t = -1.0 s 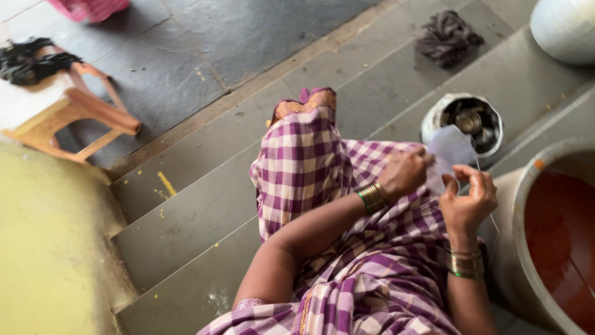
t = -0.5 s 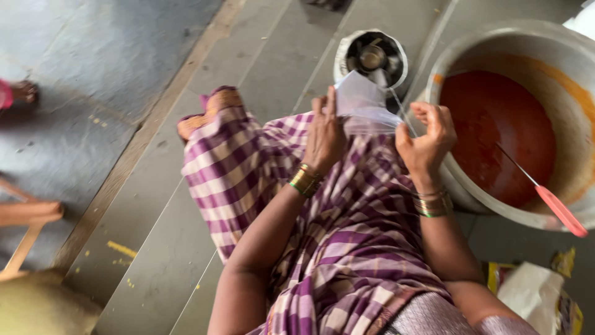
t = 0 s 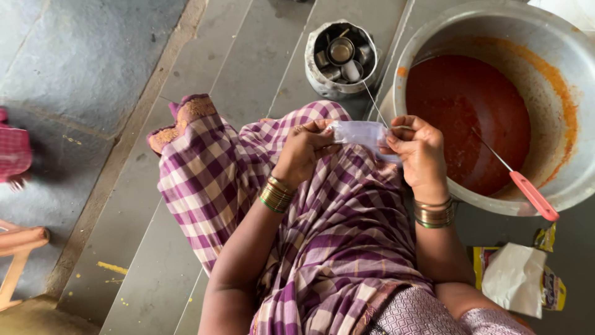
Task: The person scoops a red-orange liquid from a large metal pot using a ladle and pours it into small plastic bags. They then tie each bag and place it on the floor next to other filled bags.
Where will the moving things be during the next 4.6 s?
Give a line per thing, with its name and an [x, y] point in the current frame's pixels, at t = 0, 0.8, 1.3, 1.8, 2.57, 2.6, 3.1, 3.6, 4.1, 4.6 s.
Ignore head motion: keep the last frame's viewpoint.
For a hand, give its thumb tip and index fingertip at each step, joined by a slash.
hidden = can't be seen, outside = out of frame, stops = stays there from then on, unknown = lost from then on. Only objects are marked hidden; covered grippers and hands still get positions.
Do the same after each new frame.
small clear plastic bag: [363, 136] [379, 139] [423, 183] [352, 119] [352, 114] [353, 114] [360, 108] [367, 107] [371, 106] [365, 106]
steel ladle with pink handle: [507, 167] [507, 167] [504, 164] [508, 126] [466, 134] [466, 133] [467, 135] [481, 129] [493, 139] [501, 139]
left hand: [329, 134]/[332, 125] [351, 151]/[366, 153] [377, 188]/[398, 173] [322, 108]/[328, 103] [327, 103]/[331, 99] [327, 103]/[331, 99] [338, 100]/[338, 94] [346, 103]/[343, 94] [350, 103]/[346, 92] [346, 102]/[341, 93]
right hand: [391, 135]/[395, 121] [424, 148]/[442, 140] [501, 178]/[521, 172] [525, 162]/[534, 164] [475, 151]/[481, 145] [472, 151]/[480, 145] [486, 165]/[489, 159] [498, 163]/[506, 156] [512, 171]/[521, 163] [521, 164]/[522, 181]

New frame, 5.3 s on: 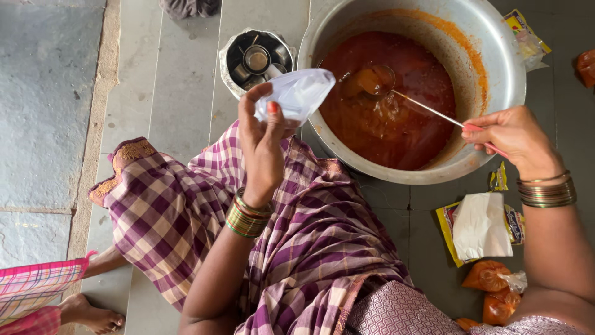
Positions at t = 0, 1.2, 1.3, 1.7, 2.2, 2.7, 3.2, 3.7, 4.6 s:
small clear plastic bag: [297, 94] [368, 88] [371, 89] [374, 85] [369, 84] [363, 83] [361, 86] [370, 84] [325, 64]
steel ladle with pink handle: [428, 109] [471, 100] [471, 99] [466, 98] [463, 101] [427, 112] [473, 95] [473, 93] [428, 121]
left hand: [274, 104]/[268, 84] [369, 100]/[354, 74] [370, 99]/[355, 74] [372, 100]/[356, 69] [368, 101]/[348, 69] [361, 100]/[342, 68] [361, 100]/[342, 70] [367, 100]/[349, 69] [313, 85]/[296, 43]
right hand: [466, 135]/[466, 128] [524, 151]/[533, 135] [524, 148]/[533, 134] [531, 160]/[523, 147] [500, 143]/[506, 131] [461, 136]/[465, 124] [524, 148]/[530, 133] [535, 150]/[536, 137] [448, 142]/[453, 138]

